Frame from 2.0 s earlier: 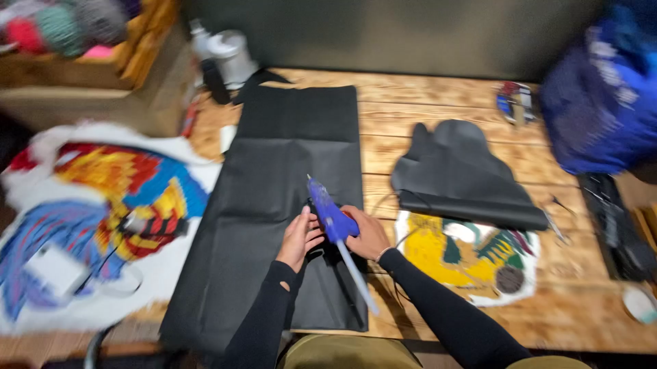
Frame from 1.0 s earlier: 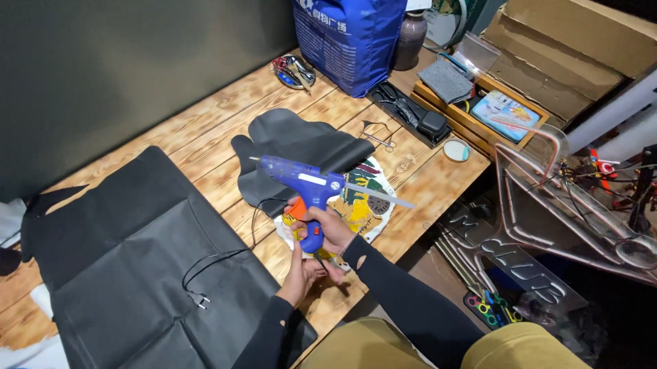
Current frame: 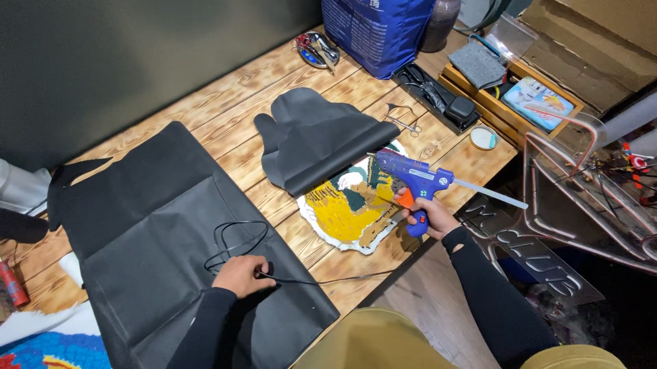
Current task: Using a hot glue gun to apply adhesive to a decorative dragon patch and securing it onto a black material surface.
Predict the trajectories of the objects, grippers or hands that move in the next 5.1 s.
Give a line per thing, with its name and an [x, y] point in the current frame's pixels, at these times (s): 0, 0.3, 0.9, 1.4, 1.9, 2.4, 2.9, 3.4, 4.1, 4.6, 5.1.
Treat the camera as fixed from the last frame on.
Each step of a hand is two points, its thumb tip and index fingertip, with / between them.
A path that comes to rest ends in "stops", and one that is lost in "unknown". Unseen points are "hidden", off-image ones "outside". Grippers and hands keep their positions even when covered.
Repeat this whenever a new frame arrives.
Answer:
blue hot glue gun: [417, 182] [412, 187] [386, 164] [365, 148] [327, 166] [263, 167] [216, 175] [206, 188] [209, 206] [275, 173] [366, 155]
left hand: [273, 281]/[257, 273] [288, 276]/[278, 266] [358, 211]/[356, 208] [360, 202]/[362, 200] [224, 264]/[208, 265] [153, 297]/[143, 305] outside outside outside [260, 232]/[254, 230] [337, 198]/[335, 194]
right hand: [412, 206]/[401, 195] [408, 207]/[396, 201] [398, 178]/[378, 183] [378, 169]/[353, 158] [336, 173]/[324, 180] [272, 175]/[261, 183] [226, 180]/[216, 189] [221, 193]/[211, 202] [236, 235]/[205, 219] [286, 187]/[274, 187] [369, 173]/[360, 171]

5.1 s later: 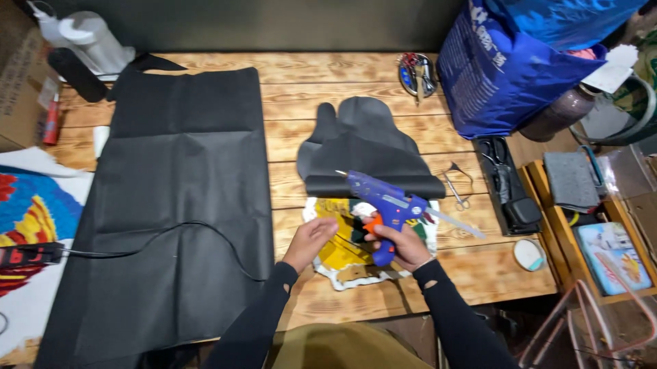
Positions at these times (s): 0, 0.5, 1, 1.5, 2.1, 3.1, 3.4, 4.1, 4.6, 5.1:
blue hot glue gun: [388, 206] [371, 204] [371, 193] [374, 189] [399, 195] [391, 213] [413, 215] [446, 207] [440, 200] [424, 210]
yellow and green tufted dragon patch: [364, 239] [364, 239] [364, 239] [364, 239] [364, 239] [369, 224] [371, 228] [369, 233] [367, 222] [371, 220]
left hand: [334, 228]/[337, 222] [364, 197]/[366, 193] [369, 190]/[368, 183] [370, 185]/[371, 182] [379, 210]/[385, 214] [323, 240]/[317, 246] [323, 240]/[317, 247] [320, 236]/[317, 236] [319, 226]/[308, 223] [359, 257]/[349, 223]
right hand: [378, 225]/[373, 217] [420, 199]/[414, 185] [422, 180]/[413, 181] [422, 181]/[417, 177] [400, 201]/[384, 204] [389, 220]/[382, 222] [407, 224]/[405, 222] [437, 212]/[434, 208] [434, 205]/[432, 201] [422, 221]/[415, 215]

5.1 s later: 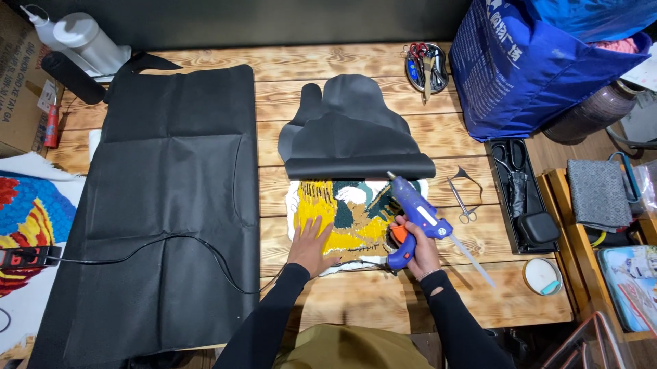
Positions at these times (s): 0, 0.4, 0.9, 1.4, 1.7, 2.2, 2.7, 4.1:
blue hot glue gun: [413, 211] [398, 216] [377, 213] [371, 217] [371, 225] [372, 228] [379, 233] [387, 232]
left hand: [339, 261]/[330, 223] [329, 218]/[314, 193] [335, 250]/[321, 218] [345, 236]/[330, 218] [344, 219]/[348, 216] [347, 220]/[352, 220] [367, 231]/[370, 237] [376, 230]/[378, 234]
right hand: [410, 223]/[403, 217] [393, 226]/[386, 220] [378, 224]/[369, 222] [377, 218]/[365, 224] [377, 228]/[362, 232] [376, 231]/[364, 236] [383, 238]/[370, 241] [392, 236]/[381, 246]

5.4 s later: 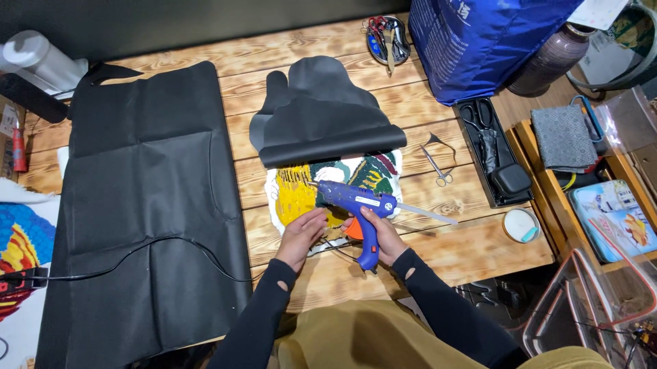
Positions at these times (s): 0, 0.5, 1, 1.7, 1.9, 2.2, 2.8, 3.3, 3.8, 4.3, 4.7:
blue hot glue gun: [356, 205] [355, 205] [354, 204] [355, 202] [355, 200] [374, 183] stops
left hand: [319, 220]/[322, 211] [281, 208]/[316, 215] [281, 209]/[314, 213] [285, 207]/[315, 212] [309, 213]/[324, 219] [330, 244]/[323, 246] [322, 255]/[315, 221] [327, 251]/[315, 216] [329, 260]/[316, 215] stops
right hand: [364, 207]/[351, 213] [362, 208]/[349, 213] [362, 208]/[347, 213] [362, 206]/[348, 211] [363, 203]/[348, 208] [383, 187]/[365, 190] [384, 188]/[367, 194] [382, 188]/[365, 193] stops

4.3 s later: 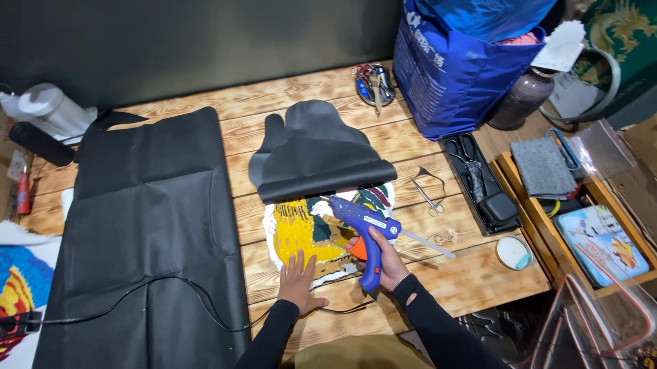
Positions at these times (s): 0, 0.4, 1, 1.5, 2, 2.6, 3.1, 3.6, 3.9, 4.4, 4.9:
blue hot glue gun: [365, 224] [363, 223] [365, 222] [363, 222] [362, 219] [362, 221] [358, 223] [346, 222] [323, 212] [304, 214] [311, 219]
left hand: [327, 305]/[312, 255] [325, 306]/[310, 257] [326, 307]/[311, 256] [326, 307]/[310, 256] [325, 306]/[310, 255] [323, 306]/[308, 254] [326, 267]/[307, 250] [324, 220]/[328, 221] [299, 214]/[304, 212] [302, 217]/[306, 212] [318, 224]/[322, 221]
right hand: [372, 227]/[356, 233] [370, 226]/[355, 232] [371, 226]/[355, 232] [371, 226]/[354, 232] [369, 225]/[353, 230] [369, 226]/[352, 232] [364, 230]/[348, 233] [351, 227]/[337, 228] [350, 226]/[338, 221] [343, 238]/[334, 221] [363, 207]/[355, 193]

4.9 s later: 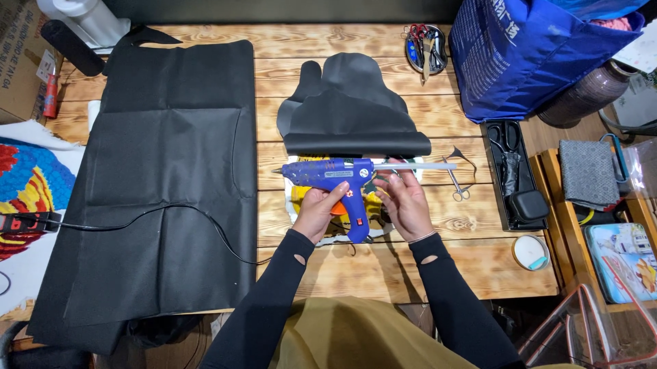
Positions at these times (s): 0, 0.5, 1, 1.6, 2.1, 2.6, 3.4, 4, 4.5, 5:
blue hot glue gun: [338, 178] [340, 180] [338, 177] [337, 178] [344, 180] [344, 182] [346, 183] [341, 180] [344, 178] [326, 170]
left hand: [344, 184]/[348, 183] [349, 189]/[352, 184] [346, 185]/[350, 181] [344, 186]/[348, 182] [353, 191]/[354, 183] [348, 185]/[351, 181] [339, 178]/[341, 180] [333, 173]/[337, 178] [339, 173]/[342, 173] [317, 161]/[323, 163]
right hand: [394, 177]/[389, 161] [396, 170]/[389, 166] [418, 164]/[410, 158] [413, 164]/[408, 157] [408, 169]/[403, 160] [394, 177]/[392, 171] [396, 176]/[394, 170] [397, 174]/[392, 168] [398, 166]/[390, 165] [409, 162]/[403, 149]

